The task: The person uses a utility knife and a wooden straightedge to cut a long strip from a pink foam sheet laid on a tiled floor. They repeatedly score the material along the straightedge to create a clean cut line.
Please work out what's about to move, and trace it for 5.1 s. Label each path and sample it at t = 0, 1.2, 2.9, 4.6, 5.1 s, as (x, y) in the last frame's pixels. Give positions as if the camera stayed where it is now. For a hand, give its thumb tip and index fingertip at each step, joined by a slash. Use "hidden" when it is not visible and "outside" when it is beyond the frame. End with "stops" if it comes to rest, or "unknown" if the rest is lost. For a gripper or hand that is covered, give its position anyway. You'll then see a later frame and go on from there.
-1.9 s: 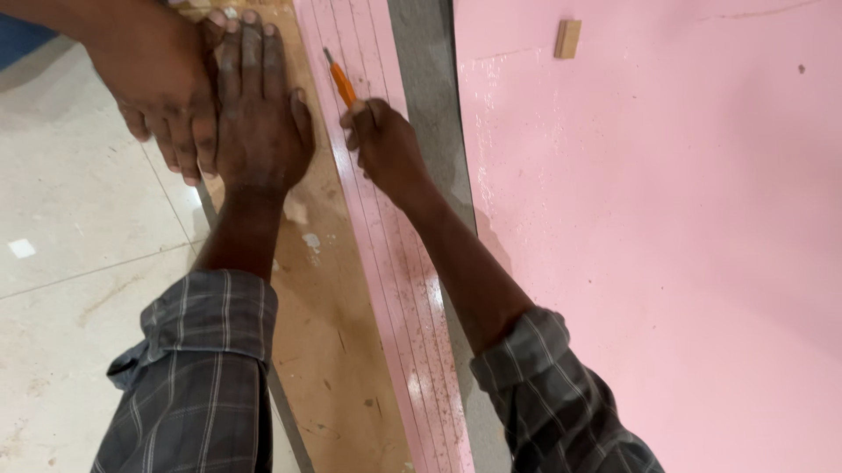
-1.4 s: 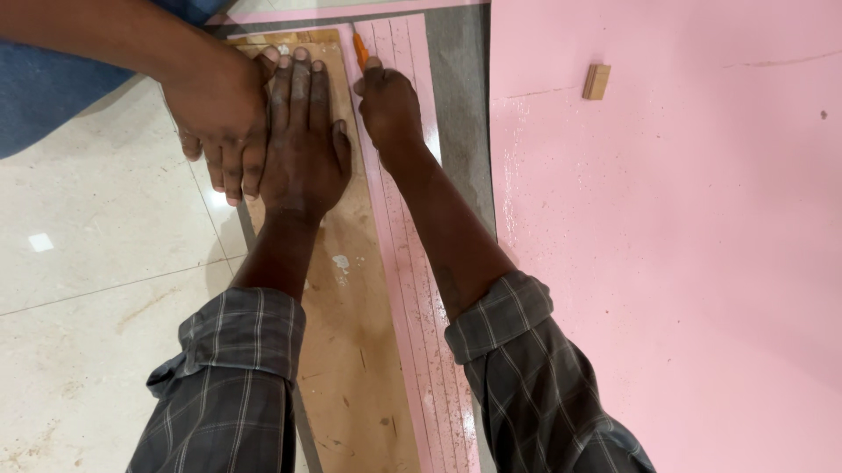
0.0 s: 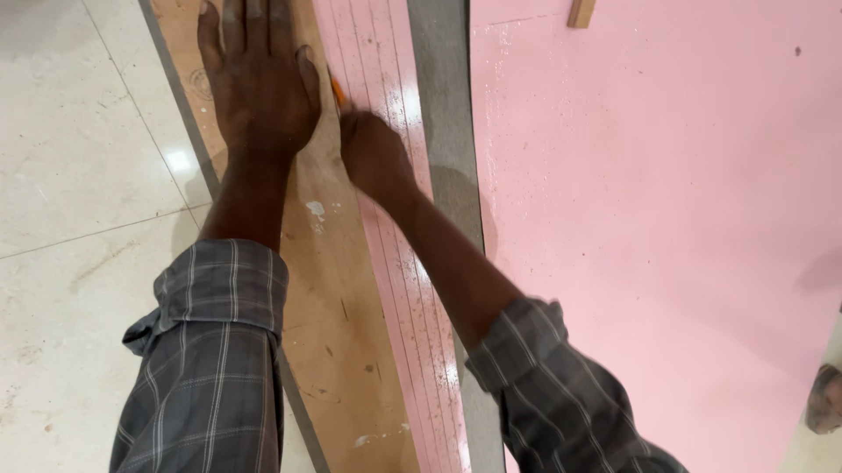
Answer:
orange utility knife: (341, 96) outside (397, 335) (379, 282) (332, 393)
left hand: (299, 54)/outside (303, 46)/outside (296, 64)/(293, 22) unknown
right hand: (354, 112)/(357, 130) outside/(319, 20) (405, 339)/(410, 356) (386, 297)/(389, 309) (349, 387)/(354, 374)

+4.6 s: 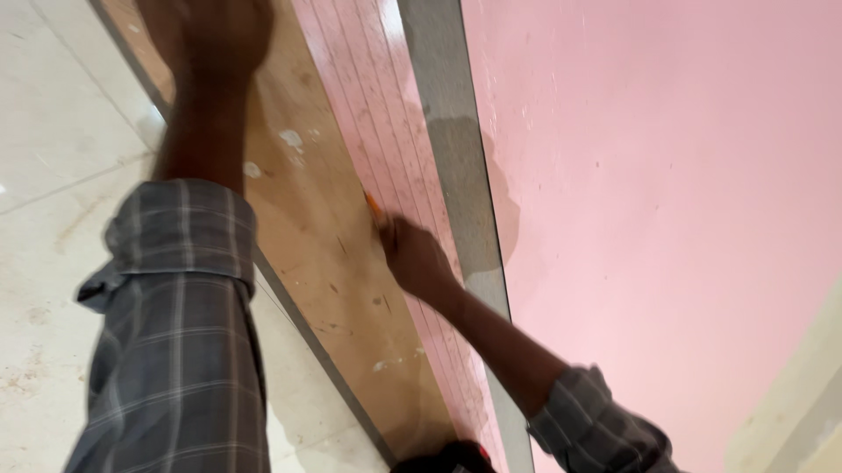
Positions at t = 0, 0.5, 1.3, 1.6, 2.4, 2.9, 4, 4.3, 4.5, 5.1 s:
orange utility knife: (376, 212) (342, 324) (311, 308) (317, 315) (329, 78) (355, 149) (338, 96) (332, 95) (366, 179) (407, 370)
right hand: (385, 226)/(391, 238) (358, 318)/(361, 305) (322, 315)/(332, 297) (327, 319)/(335, 306) (343, 87)/(341, 125) (368, 167)/(367, 185) (350, 107)/(348, 150) (345, 109)/(349, 148) (376, 198)/(380, 218) (411, 384)/(415, 376)

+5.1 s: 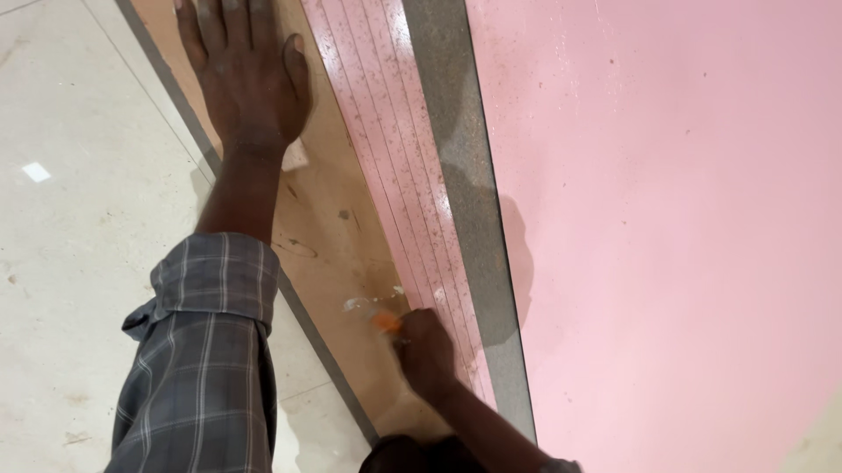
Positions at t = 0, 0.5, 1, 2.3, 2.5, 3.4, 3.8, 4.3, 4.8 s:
orange utility knife: (388, 323) (334, 335) (341, 341) (353, 126) (354, 125) (430, 341) (404, 224) (347, 111) (403, 269)
left hand: (286, 46)/outside (293, 55)/(261, 2) (356, 211)/(317, 171) (358, 210)/(319, 171) (357, 207)/(319, 169) (358, 204)/(318, 164) (353, 208)/(317, 171) stops
right hand: (392, 340)/(398, 331) (352, 334)/(352, 324) (349, 343)/(352, 324) (367, 124)/(362, 166) (362, 120)/(363, 159) (437, 349)/(437, 360) (416, 241)/(416, 253) (358, 118)/(361, 158) (414, 289)/(414, 294)

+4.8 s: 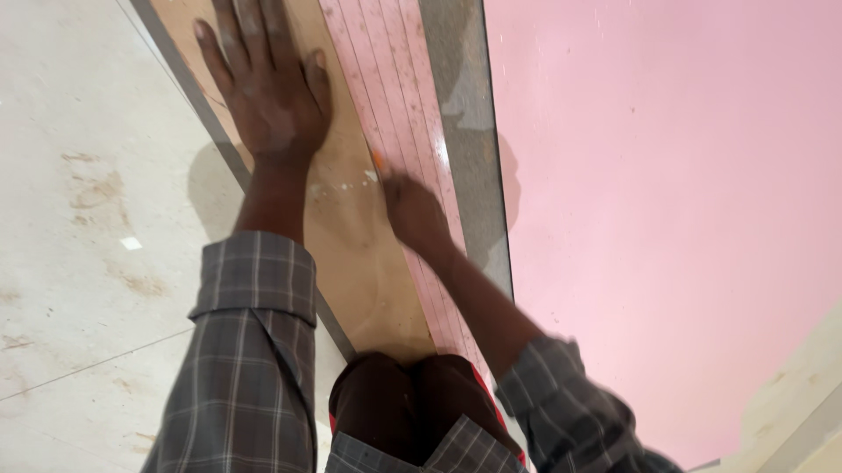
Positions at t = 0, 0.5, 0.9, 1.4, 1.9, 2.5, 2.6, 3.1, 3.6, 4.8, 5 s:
orange utility knife: (379, 162) (424, 283) (387, 135) (340, 40) (422, 302) (370, 137) (363, 121) (425, 296) (461, 295) (463, 286) (461, 280)
left hand: (313, 46)/outside (308, 58)/(274, 6) (371, 199)/(337, 161) (366, 195)/(337, 157) (366, 197)/(334, 160) (368, 200)/(335, 163) (368, 201)/(335, 163) (365, 196)/(336, 159) (403, 277)/(377, 249) (400, 273)/(376, 249) (400, 270)/(373, 246)
right hand: (391, 184)/(392, 194) (430, 289)/(436, 306) (400, 155)/(400, 169) (353, 54)/(360, 94) (428, 305)/(428, 306) (385, 152)/(386, 172) (377, 130)/(377, 155) (429, 302)/(429, 311) (454, 304)/(469, 301) (453, 307)/(475, 290) (454, 303)/(474, 291)

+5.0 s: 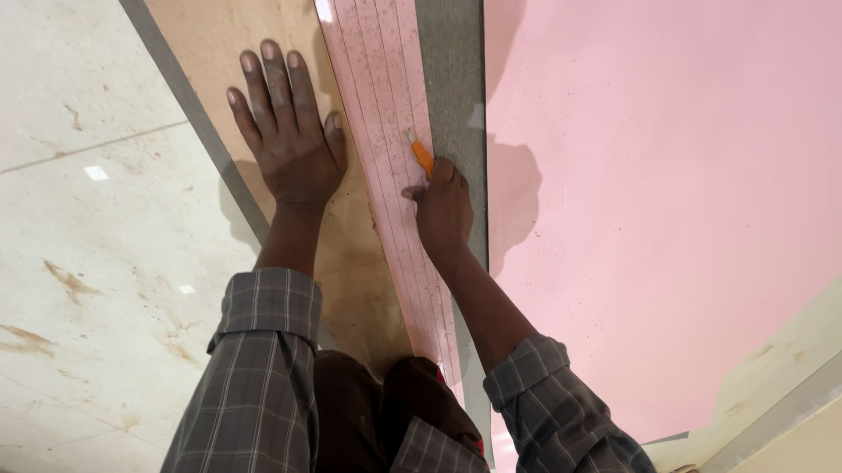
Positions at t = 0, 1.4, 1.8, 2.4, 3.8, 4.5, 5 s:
orange utility knife: (422, 155) (424, 153) (426, 150) (352, 77) (403, 288) (348, 93) (380, 202)
left hand: (330, 105)/(290, 57) (329, 110)/(288, 62) (332, 115)/(289, 64) (335, 116)/(292, 64) (321, 122)/(297, 85) (326, 115)/(293, 68) unknown
right hand: (411, 188)/(437, 171) (410, 185)/(436, 172) (408, 188)/(438, 174) (364, 93)/(355, 112) (408, 298)/(412, 312) (359, 98)/(359, 133) (391, 224)/(392, 235)

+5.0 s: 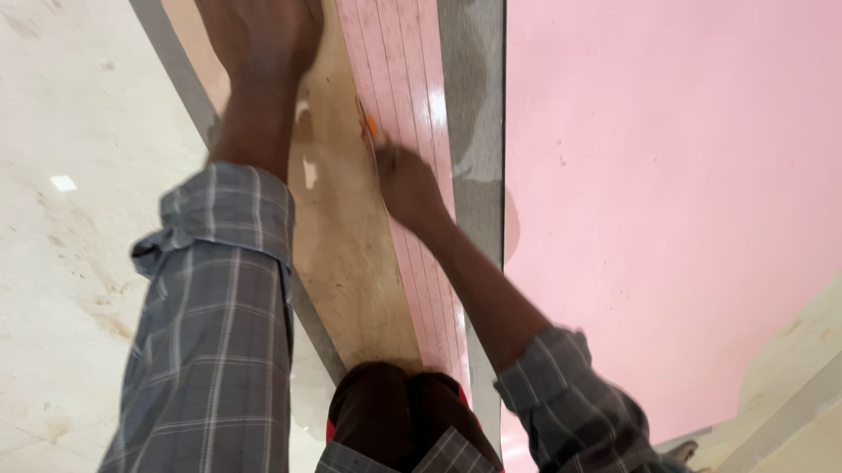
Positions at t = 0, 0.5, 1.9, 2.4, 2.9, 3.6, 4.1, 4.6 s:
orange utility knife: (371, 126) (411, 263) (415, 303) (350, 313) (338, 297) (337, 295) (341, 302) (391, 322)
right hand: (386, 151)/(387, 172) (418, 266)/(417, 292) (420, 309)/(419, 317) (364, 302)/(370, 295) (355, 286)/(356, 280) (355, 286)/(359, 279) (359, 294)/(362, 289) (398, 332)/(403, 308)

